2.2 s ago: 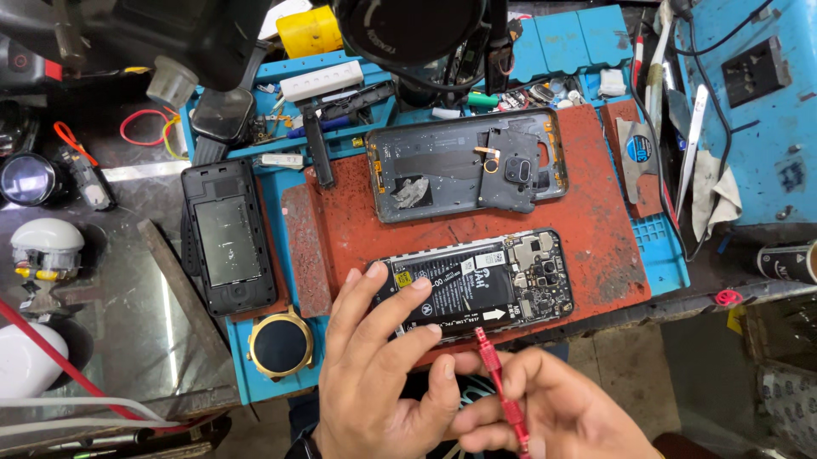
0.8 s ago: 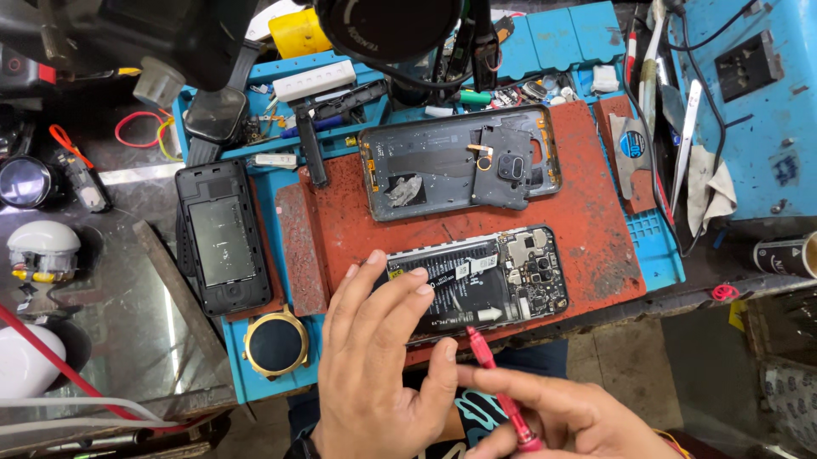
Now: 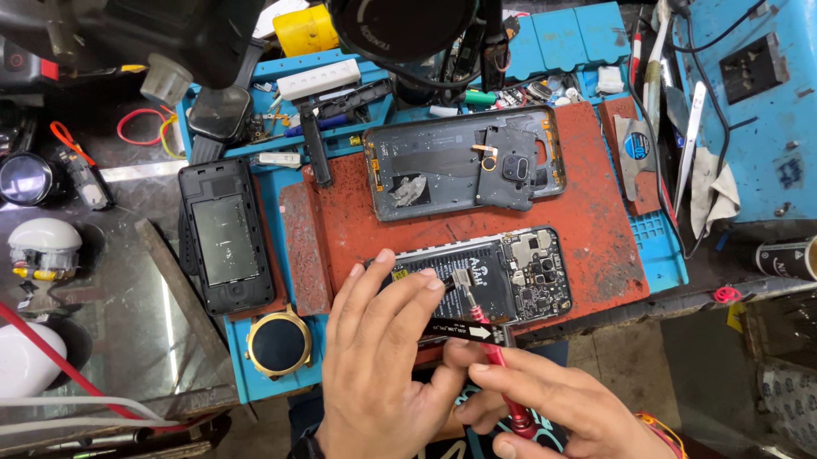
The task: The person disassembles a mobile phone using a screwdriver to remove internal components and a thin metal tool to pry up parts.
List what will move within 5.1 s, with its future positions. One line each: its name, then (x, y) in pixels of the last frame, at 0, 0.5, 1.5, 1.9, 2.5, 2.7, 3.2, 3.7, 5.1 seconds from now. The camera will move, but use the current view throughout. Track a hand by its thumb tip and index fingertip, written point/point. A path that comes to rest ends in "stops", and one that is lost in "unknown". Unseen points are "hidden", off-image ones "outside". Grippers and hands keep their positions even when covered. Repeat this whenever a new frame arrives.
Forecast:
red precision screwdriver: (495, 357) (552, 346) (600, 296) (625, 292) (543, 236) (542, 236) (531, 262) (626, 246) (624, 389)
left hand: (454, 342)/(433, 284) (436, 334)/(429, 291) (435, 338)/(430, 297) (438, 335)/(435, 296) (488, 346)/(455, 258) (510, 346)/(443, 228) (538, 326)/(461, 187) (514, 323)/(461, 206) (484, 340)/(457, 263)
right hand: (503, 442)/(477, 370) (559, 420)/(539, 357) (585, 296)/(602, 278) (598, 289)/(620, 266) (528, 255)/(551, 224) (527, 257)/(549, 227) (512, 281)/(533, 255) (615, 249)/(641, 239) (603, 382)/(564, 317)

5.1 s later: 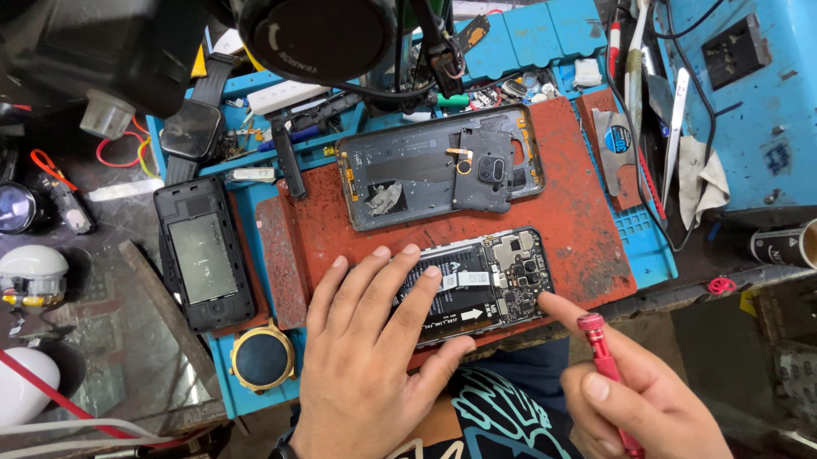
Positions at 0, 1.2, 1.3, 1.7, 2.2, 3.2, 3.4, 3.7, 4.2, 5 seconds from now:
red precision screwdriver: (613, 389) (596, 400) (614, 387) (629, 382) (631, 380) (571, 403) (571, 403) (562, 402) (583, 386) (576, 298)
right hand: (590, 383)/(553, 317) (585, 391)/(545, 321) (601, 373)/(542, 313) (616, 354)/(546, 307) (619, 348)/(546, 301) (572, 391)/(544, 321) (570, 392)/(545, 319) (560, 395)/(539, 316) (573, 380)/(538, 308) (550, 324)/(571, 305)

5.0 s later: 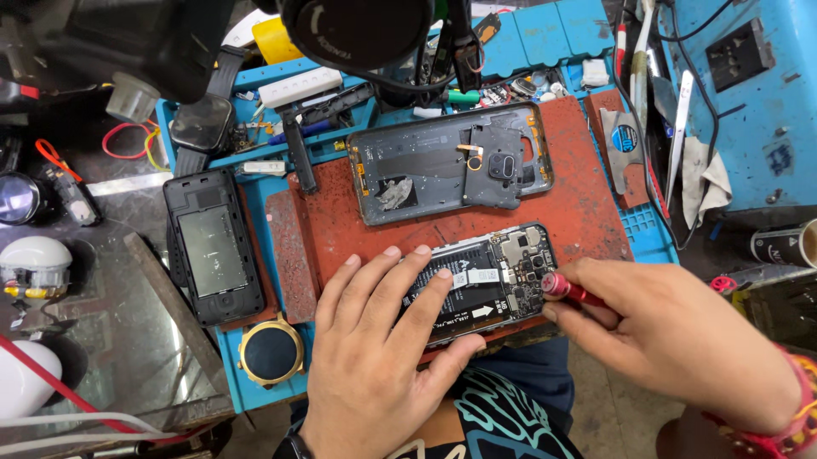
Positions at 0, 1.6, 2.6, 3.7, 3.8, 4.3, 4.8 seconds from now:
red precision screwdriver: (582, 296) (559, 283) (570, 280) (574, 301) (574, 302) (561, 311) (599, 317)
right hand: (556, 322)/(578, 303) (556, 315)/(548, 278) (556, 327)/(566, 280) (564, 332)/(573, 299) (565, 330)/(576, 304) (563, 336)/(559, 300) (595, 334)/(584, 300)

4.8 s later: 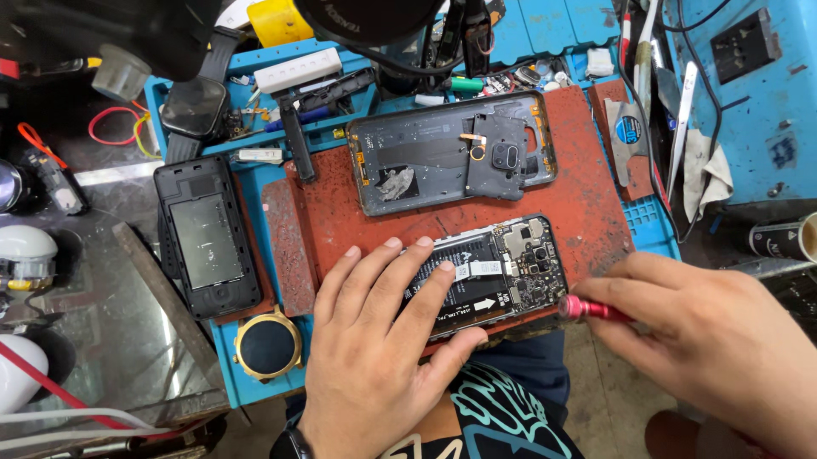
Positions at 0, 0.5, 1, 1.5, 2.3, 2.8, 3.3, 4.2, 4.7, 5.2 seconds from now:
red precision screwdriver: (600, 311) (589, 326) (574, 301) (560, 284) (559, 283) (558, 284) (561, 286) (560, 258) (572, 196) (560, 271)
right hand: (596, 328)/(585, 294) (584, 344)/(570, 302) (562, 328)/(565, 295) (558, 315)/(555, 280) (558, 313)/(554, 278) (559, 314)/(553, 277) (559, 314)/(560, 283) (536, 282)/(556, 258) (537, 205)/(546, 184) (542, 287)/(546, 263)

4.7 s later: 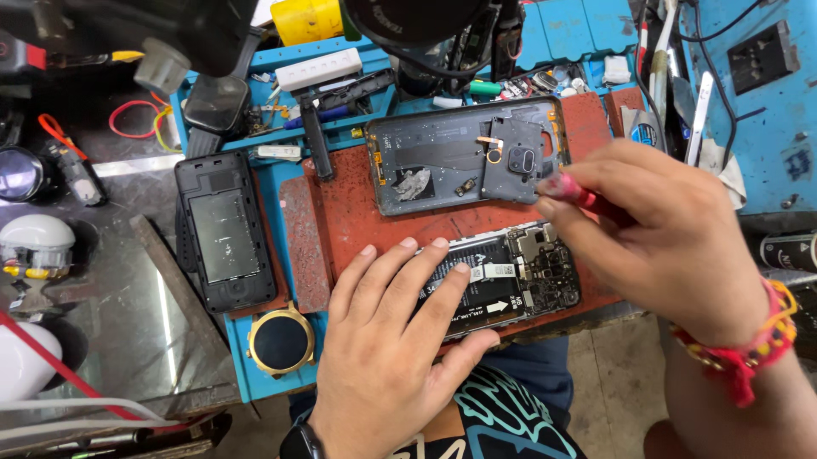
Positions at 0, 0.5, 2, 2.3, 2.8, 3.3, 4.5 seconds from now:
red precision screwdriver: (587, 199) (570, 273) (545, 256) (542, 264) (535, 245) (558, 213) (536, 261)
right hand: (551, 207)/(561, 186) (552, 289)/(556, 265) (537, 283)/(538, 254) (542, 289)/(547, 263) (527, 265)/(530, 240) (538, 235)/(549, 212) (538, 288)/(539, 256)

